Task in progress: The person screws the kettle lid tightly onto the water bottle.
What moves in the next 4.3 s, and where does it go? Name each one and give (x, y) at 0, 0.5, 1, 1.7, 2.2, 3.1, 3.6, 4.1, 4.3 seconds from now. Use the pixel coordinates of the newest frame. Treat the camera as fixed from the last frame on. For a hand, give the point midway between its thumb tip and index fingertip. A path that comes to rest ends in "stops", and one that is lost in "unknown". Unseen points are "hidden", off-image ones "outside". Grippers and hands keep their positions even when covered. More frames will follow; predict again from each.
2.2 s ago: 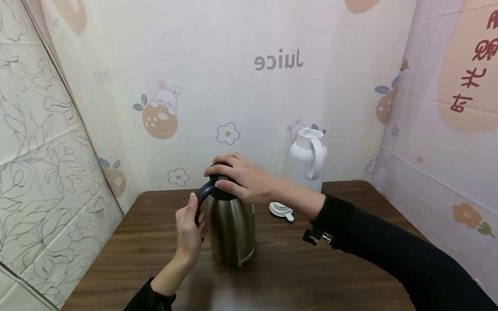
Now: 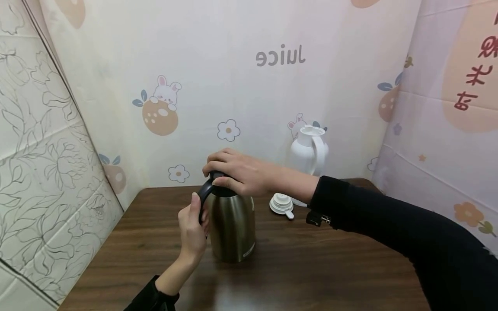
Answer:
stainless steel thermos jug with black handle: (232, 221) (232, 223) (233, 223) (231, 222) (231, 222) (233, 219) (232, 216) (224, 207) (220, 204)
black thermos lid: (220, 174) (217, 170) (216, 169) (219, 170) (222, 168) (224, 166) (225, 164) (216, 158) (212, 156)
left hand: (206, 210) (208, 212) (208, 213) (208, 212) (208, 211) (229, 214) (227, 213) (219, 202) (215, 197)
right hand: (216, 180) (211, 178) (209, 177) (211, 172) (229, 175) (241, 173) (269, 186) (294, 206) (299, 212)

